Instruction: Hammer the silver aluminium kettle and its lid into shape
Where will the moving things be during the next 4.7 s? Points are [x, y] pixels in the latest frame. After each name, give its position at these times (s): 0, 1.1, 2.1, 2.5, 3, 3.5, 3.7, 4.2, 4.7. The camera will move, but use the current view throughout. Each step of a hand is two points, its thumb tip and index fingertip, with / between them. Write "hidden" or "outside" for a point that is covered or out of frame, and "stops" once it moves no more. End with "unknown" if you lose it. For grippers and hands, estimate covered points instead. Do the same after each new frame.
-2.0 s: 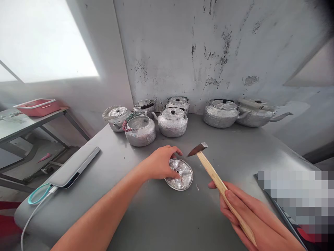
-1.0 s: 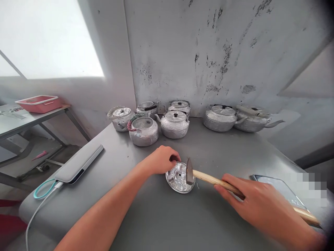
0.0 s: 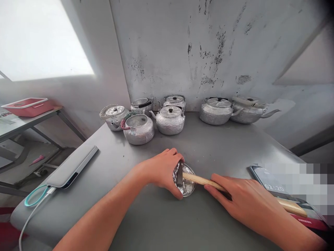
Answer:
round silver kettle lid: [183, 180] [184, 180] [184, 180] [186, 175] [204, 170] [186, 155] [183, 152] stops
wooden-handled hammer: [239, 193] [242, 191] [243, 191] [253, 186] [246, 194] [247, 192] [247, 192] [246, 191] [244, 191]
left hand: [184, 200]/[185, 166] [182, 199]/[183, 165] [182, 200]/[184, 166] [189, 195]/[190, 161] [205, 191]/[212, 154] [180, 136]/[202, 147] [177, 131]/[201, 148] stops
right hand: [208, 186]/[222, 196] [208, 186]/[221, 194] [211, 184]/[225, 193] [228, 174]/[244, 194] [219, 173]/[209, 165] [224, 173]/[212, 166] [225, 174]/[211, 167] [224, 175]/[210, 169] [222, 177]/[209, 168]

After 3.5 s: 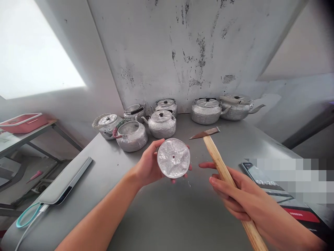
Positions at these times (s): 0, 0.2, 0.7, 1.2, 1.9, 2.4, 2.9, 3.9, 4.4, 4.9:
round silver kettle lid: [174, 158] [171, 155] [169, 155] [171, 156] [171, 149] [171, 156] [169, 160] [170, 181] [170, 184] [170, 184]
wooden-handled hammer: [232, 190] [232, 190] [230, 189] [230, 189] [228, 190] [230, 189] [230, 194] [228, 199] stops
left hand: [166, 140]/[189, 148] [163, 136]/[189, 150] [162, 134]/[185, 148] [163, 135]/[186, 149] [163, 133]/[170, 142] [167, 137]/[171, 150] [165, 144]/[158, 156] [163, 165]/[172, 166] [164, 174]/[175, 169] [163, 175]/[175, 170]
right hand: [209, 173]/[201, 167] [209, 175]/[200, 168] [208, 175]/[199, 170] [207, 177]/[199, 169] [207, 180]/[197, 173] [209, 176]/[199, 173] [205, 185]/[209, 192] [198, 193]/[209, 204] [197, 191]/[203, 199] [197, 191]/[207, 201]

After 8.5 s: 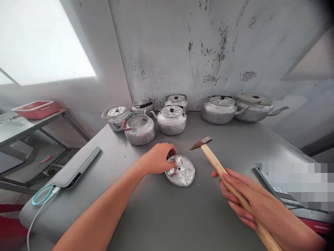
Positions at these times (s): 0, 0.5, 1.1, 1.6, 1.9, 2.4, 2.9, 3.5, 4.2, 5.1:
round silver kettle lid: [180, 171] [179, 171] [183, 166] [185, 166] [185, 166] [185, 167] [185, 168] [185, 168] [185, 166] [186, 155]
wooden-handled hammer: [235, 195] [235, 195] [235, 195] [224, 206] [223, 204] [221, 206] [220, 204] [217, 205] [241, 197] [248, 196]
left hand: [176, 165]/[176, 158] [174, 167]/[176, 158] [174, 174]/[176, 174] [175, 176]/[190, 152] [176, 176]/[189, 153] [176, 175]/[190, 158] [172, 178]/[187, 161] [172, 179]/[187, 159] [183, 182]/[191, 151] [186, 169]/[191, 139]
right hand: [220, 171]/[211, 175] [220, 172]/[211, 175] [220, 171]/[213, 178] [209, 189]/[212, 206] [207, 188]/[208, 202] [209, 187]/[206, 202] [206, 193]/[207, 206] [210, 193]/[206, 206] [227, 173]/[221, 185] [231, 167]/[222, 177]

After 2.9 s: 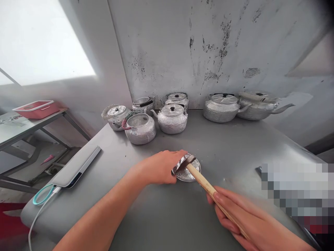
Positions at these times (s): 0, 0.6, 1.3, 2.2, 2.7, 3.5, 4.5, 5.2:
round silver kettle lid: [187, 167] [187, 168] [187, 166] [188, 154] [186, 150] [180, 150] [187, 164] [182, 161]
wooden-handled hammer: [223, 205] [220, 205] [245, 198] [253, 197] [252, 196] [249, 194] stops
left hand: [174, 178]/[189, 160] [174, 179]/[189, 158] [185, 182]/[193, 151] [188, 169]/[192, 138] [176, 132]/[201, 143] [173, 124]/[199, 147] [193, 147]/[191, 151] [184, 147]/[183, 152]
right hand: [209, 194]/[209, 207] [212, 193]/[208, 207] [230, 173]/[223, 185] [234, 167]/[225, 177] [237, 167]/[230, 184] [235, 167]/[229, 183] [233, 168]/[226, 181] [231, 170]/[223, 179]

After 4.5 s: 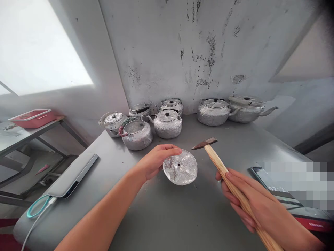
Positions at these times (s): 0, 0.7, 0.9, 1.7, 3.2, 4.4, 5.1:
round silver kettle lid: [180, 167] [177, 165] [176, 163] [178, 159] [181, 171] [180, 173] [176, 159]
wooden-handled hammer: [238, 195] [237, 195] [238, 195] [238, 195] [230, 200] [232, 196] [238, 193]
left hand: [185, 151]/[183, 155] [177, 151]/[177, 156] [177, 147]/[176, 155] [174, 154]/[174, 152] [182, 187]/[185, 154] [182, 178]/[186, 156] [172, 146]/[172, 155]
right hand: [223, 169]/[218, 182] [221, 172]/[215, 180] [221, 170]/[215, 180] [223, 170]/[215, 179] [215, 182]/[222, 201] [218, 180]/[219, 195] [226, 173]/[212, 177]

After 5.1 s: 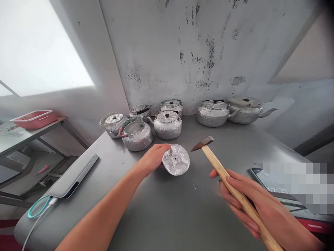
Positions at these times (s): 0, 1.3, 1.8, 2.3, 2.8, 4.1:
round silver kettle lid: [176, 160] [177, 162] [176, 164] [176, 167] [176, 163] [178, 176]
wooden-handled hammer: [237, 195] [238, 195] [237, 195] [237, 195] [237, 196] [233, 202]
left hand: [171, 147]/[171, 156] [180, 157]/[180, 158] [179, 155]/[178, 160] [179, 150]/[178, 159] [177, 154]/[175, 154] [177, 190]/[184, 159]
right hand: [225, 174]/[211, 178] [224, 173]/[211, 178] [225, 174]/[209, 177] [223, 175]/[208, 177] [223, 174]/[208, 177] [216, 180]/[205, 184]

